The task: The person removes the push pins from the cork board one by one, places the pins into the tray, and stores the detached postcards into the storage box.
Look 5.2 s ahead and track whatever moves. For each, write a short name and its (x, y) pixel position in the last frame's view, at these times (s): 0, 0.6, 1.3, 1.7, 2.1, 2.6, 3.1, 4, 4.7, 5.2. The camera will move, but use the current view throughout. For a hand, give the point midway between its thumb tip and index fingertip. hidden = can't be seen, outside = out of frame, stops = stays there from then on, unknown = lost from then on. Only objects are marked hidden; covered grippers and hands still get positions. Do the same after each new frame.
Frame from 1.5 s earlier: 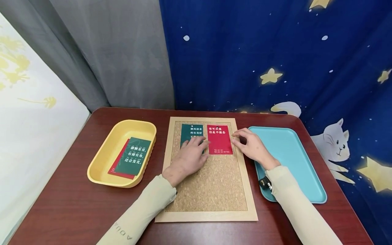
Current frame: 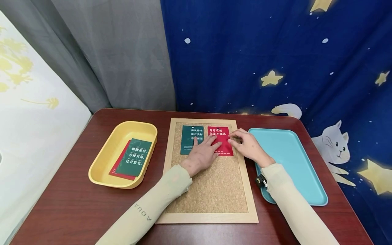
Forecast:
right hand: (225, 139) (224, 138) (223, 133) (223, 132) (222, 131) (219, 131) (217, 130) stops

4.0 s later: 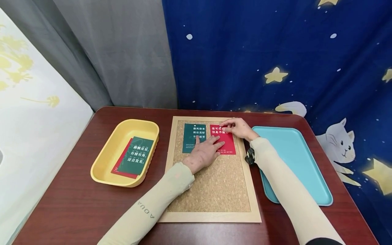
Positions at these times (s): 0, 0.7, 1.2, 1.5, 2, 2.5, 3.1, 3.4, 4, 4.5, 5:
small metal push pin: (220, 127) (220, 128) (220, 127) (220, 127) (221, 127) (221, 127) (221, 126) (221, 126) (224, 124) (227, 125) (232, 124)
right hand: (218, 127) (218, 127) (218, 128) (218, 127) (218, 127) (218, 127) (218, 126) (219, 126) (221, 124) (224, 124) (230, 123)

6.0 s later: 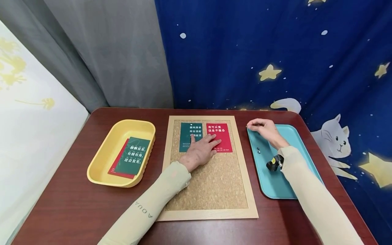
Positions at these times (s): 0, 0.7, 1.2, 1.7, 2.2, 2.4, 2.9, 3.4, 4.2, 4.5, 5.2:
small metal push pin: (247, 127) (256, 132) (259, 134) (259, 137) (259, 138) (259, 137) (258, 137) hidden hidden hidden hidden
right hand: (245, 125) (254, 132) (257, 133) (258, 136) (257, 137) (257, 136) (257, 134) (245, 129) (233, 132) (231, 133) unknown

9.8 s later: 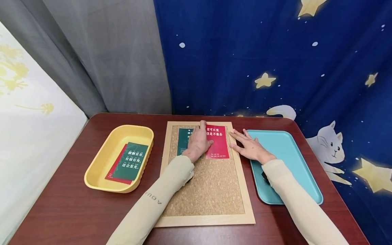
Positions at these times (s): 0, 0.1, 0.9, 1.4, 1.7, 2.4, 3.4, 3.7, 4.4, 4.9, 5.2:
red postcard with white text: (216, 142) (216, 141) (218, 139) (217, 139) (216, 140) (212, 142) (193, 143) (188, 144) (172, 144) (162, 144) (155, 142)
left hand: (206, 132) (206, 132) (211, 128) (211, 127) (210, 128) (205, 129) (184, 131) (178, 132) (160, 133) (150, 132) (144, 131)

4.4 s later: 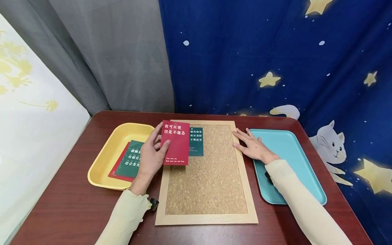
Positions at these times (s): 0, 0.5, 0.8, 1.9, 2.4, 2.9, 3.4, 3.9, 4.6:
red postcard with white text: (175, 143) (165, 142) (159, 141) (136, 144) (128, 148) (129, 153) (129, 155) (130, 156) (131, 158)
left hand: (164, 132) (153, 131) (147, 129) (122, 133) (112, 137) (117, 142) (118, 146) stops

